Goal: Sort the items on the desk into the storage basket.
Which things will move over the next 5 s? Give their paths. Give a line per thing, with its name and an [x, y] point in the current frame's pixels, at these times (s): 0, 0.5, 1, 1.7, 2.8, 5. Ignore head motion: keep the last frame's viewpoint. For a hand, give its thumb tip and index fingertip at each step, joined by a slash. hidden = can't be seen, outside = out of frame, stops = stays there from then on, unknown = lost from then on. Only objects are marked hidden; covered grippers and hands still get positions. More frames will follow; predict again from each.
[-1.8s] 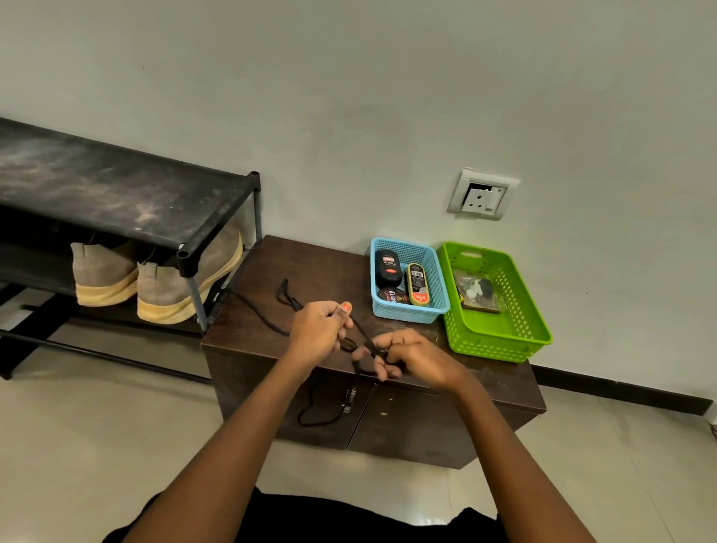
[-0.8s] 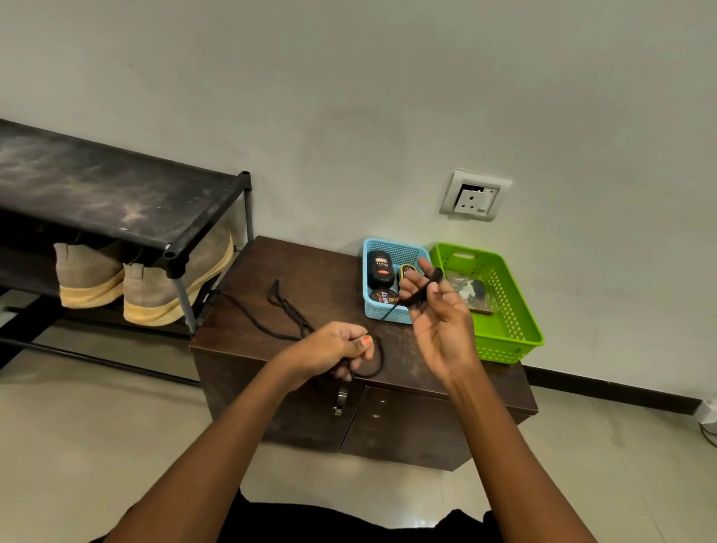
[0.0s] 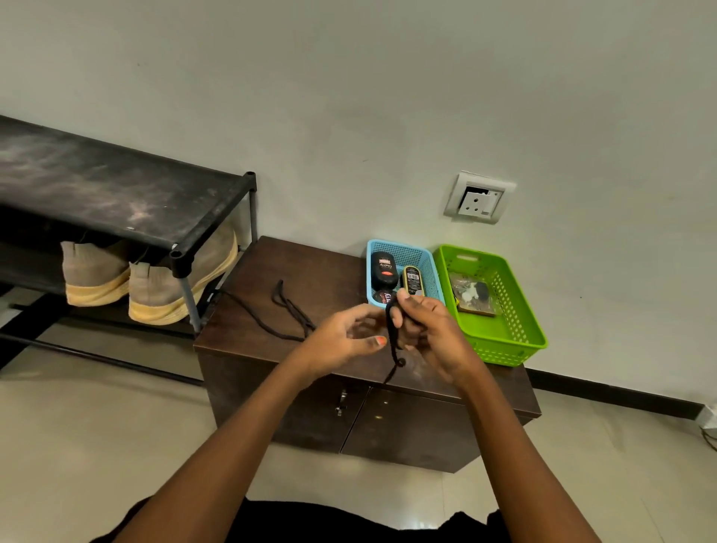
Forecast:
black shoelace: [392, 330] [440, 301] [414, 304] [424, 290] [388, 313] [460, 318]
left hand: [390, 342]/[395, 321] [379, 357]/[383, 383] [354, 320]/[355, 346] [370, 345]/[372, 371] [367, 329]/[372, 347] [339, 338]/[337, 349]
right hand: [395, 289]/[394, 323] [467, 281]/[450, 262] [423, 291]/[396, 308] [434, 279]/[411, 258] [401, 288]/[379, 281] [467, 316]/[469, 314]

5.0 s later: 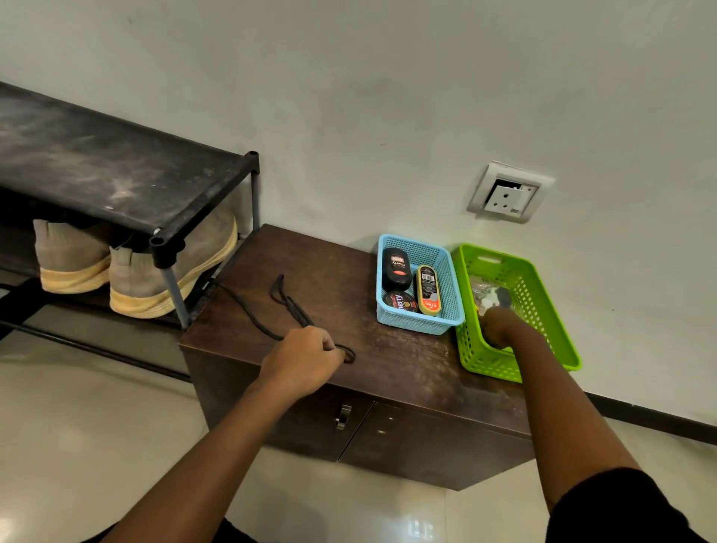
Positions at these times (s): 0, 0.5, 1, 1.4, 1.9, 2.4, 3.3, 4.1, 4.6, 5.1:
black shoelace: [292, 310] [292, 310] [277, 326] [290, 346] [333, 345] [365, 310] [388, 328] [369, 329] [383, 309] [370, 325]
left hand: [343, 346]/[339, 358] [292, 315]/[300, 309] [258, 308]/[257, 287] [339, 306]/[343, 310] [256, 276]/[238, 267] [307, 287]/[322, 294] [328, 295]/[343, 313] [361, 310]/[375, 334] [354, 301]/[347, 341] [339, 292]/[347, 313]
right hand: [488, 326]/[489, 323] [498, 289]/[497, 287] [333, 360]/[344, 347] [350, 286]/[352, 284] [416, 306]/[426, 337] [419, 320]/[417, 338] [433, 325]/[436, 349] [416, 317]/[387, 274] [427, 254]/[405, 261] [390, 310]/[380, 336]

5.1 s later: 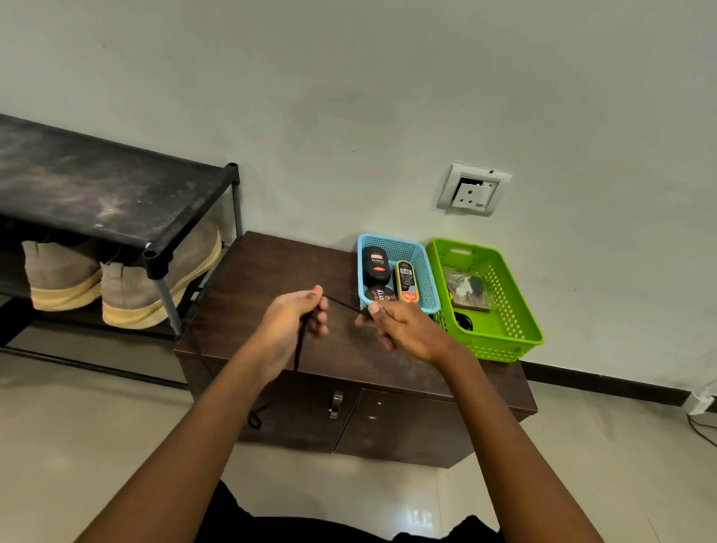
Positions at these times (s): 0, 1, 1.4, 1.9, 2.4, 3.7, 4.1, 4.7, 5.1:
black shoelace: [348, 306] [383, 301] [429, 261] [391, 285] [379, 317] [400, 292] [490, 301] [480, 329] [481, 327]
left hand: [324, 290]/[333, 307] [308, 287]/[318, 308] [377, 356]/[378, 378] [327, 299]/[331, 323] [346, 310]/[351, 332] [324, 303]/[333, 322] [322, 304]/[327, 325] [327, 314]/[331, 332] [330, 315]/[332, 332]
right hand: [370, 302]/[364, 326] [396, 271]/[382, 316] [447, 237]/[432, 217] [401, 261]/[377, 291] [376, 303]/[378, 324] [381, 281]/[391, 307] [490, 273]/[483, 294] [480, 325]/[484, 327] [477, 331]/[488, 329]

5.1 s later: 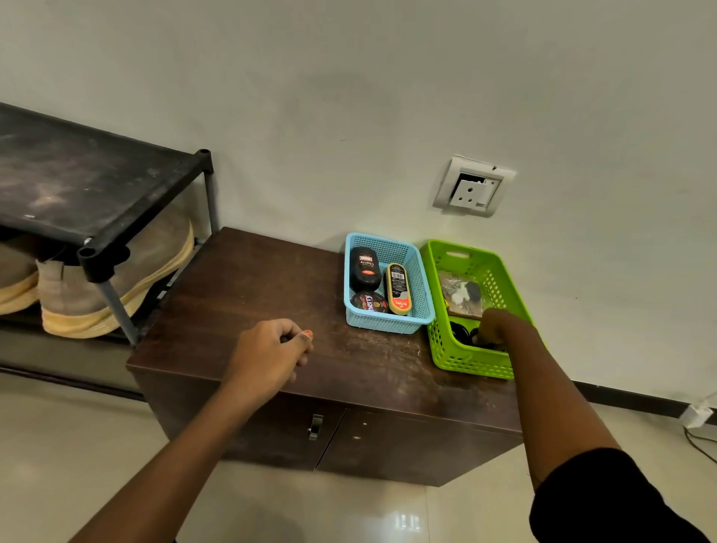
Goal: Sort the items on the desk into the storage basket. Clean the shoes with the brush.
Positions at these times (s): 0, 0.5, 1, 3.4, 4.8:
beige slip-on shoe: [112, 288] [112, 288] [112, 288] [79, 456] [259, 329]
left hand: [309, 327]/[311, 348] [310, 328]/[312, 347] [296, 325]/[300, 346] outside [228, 338]/[193, 356]
right hand: [475, 343]/[487, 340] [474, 344]/[489, 335] [475, 311]/[475, 309] [328, 379]/[317, 365] [391, 295]/[406, 293]

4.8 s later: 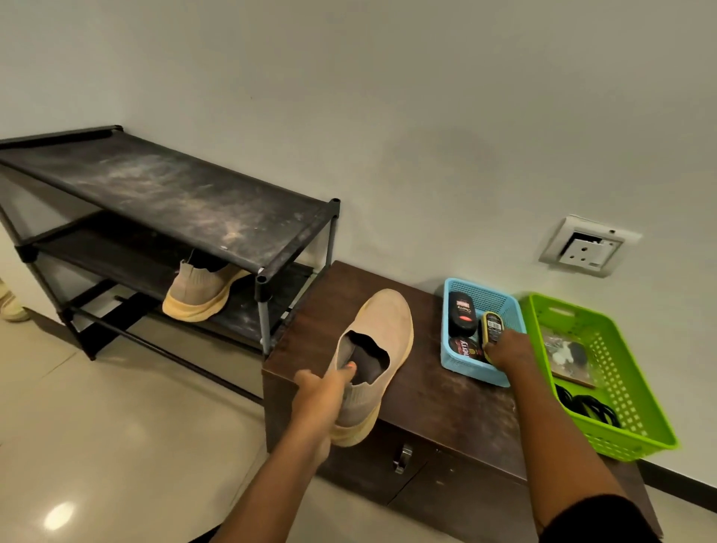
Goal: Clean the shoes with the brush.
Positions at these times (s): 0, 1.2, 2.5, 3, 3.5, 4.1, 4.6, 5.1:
beige slip-on shoe: [371, 358] [372, 370] [421, 425] [491, 330] [502, 335] [440, 318] [430, 324] [428, 328]
yellow shoe brush: [492, 335] [485, 371] [508, 370] [586, 376] [561, 348] [463, 359] [483, 351] [540, 335]
left hand: [350, 363]/[315, 372] [289, 349]/[313, 294] [432, 338]/[456, 310] [462, 325]/[478, 291] [476, 332]/[489, 299] [430, 346]/[441, 271] [444, 335]/[444, 267] [412, 323]/[426, 262]
right hand: [488, 344]/[503, 345] [493, 376]/[474, 384] [476, 382]/[520, 326] [557, 378]/[616, 338] [535, 358]/[588, 307] [450, 369]/[469, 323] [465, 362]/[487, 315] [519, 336]/[574, 291]

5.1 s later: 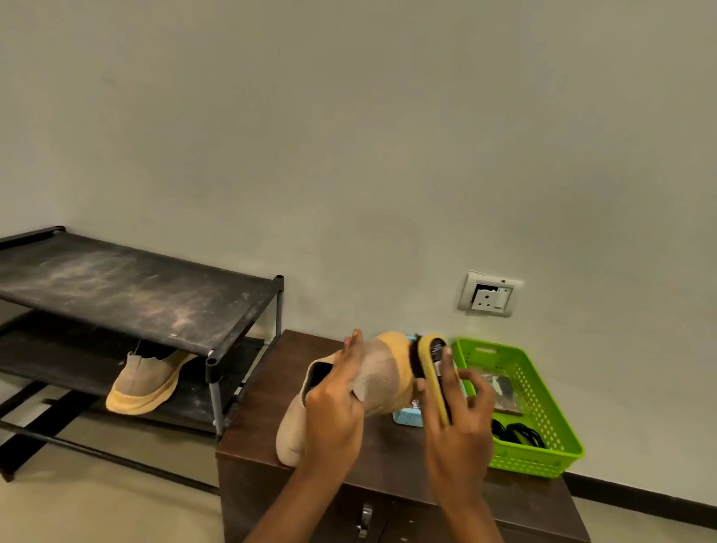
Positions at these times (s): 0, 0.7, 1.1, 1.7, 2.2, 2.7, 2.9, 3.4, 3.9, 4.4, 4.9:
beige slip-on shoe: [353, 386] [307, 481] [346, 454] [404, 506] [370, 484] [350, 505] [330, 488] [341, 485] [361, 461] [374, 471] [372, 465]
yellow shoe brush: [434, 378] [428, 452] [441, 428] [433, 421] [421, 430] [361, 418] [357, 416] [357, 419] [398, 396] [396, 400] [397, 403]
left hand: [345, 382]/[348, 331] [387, 446]/[411, 426] [376, 395]/[425, 375] [381, 413]/[388, 381] [338, 418]/[358, 383] [322, 410]/[327, 380] [315, 411]/[329, 380] [321, 402]/[325, 367] [327, 413]/[338, 365] [336, 410]/[343, 366] [329, 405]/[340, 364]
right hand: [420, 381]/[451, 341] [414, 457]/[421, 424] [433, 418]/[442, 397] [425, 430]/[434, 387] [413, 424]/[424, 398] [355, 421]/[363, 386] [350, 418]/[359, 384] [350, 422]/[359, 388] [385, 402]/[403, 366] [380, 404]/[397, 367] [383, 406]/[403, 371]

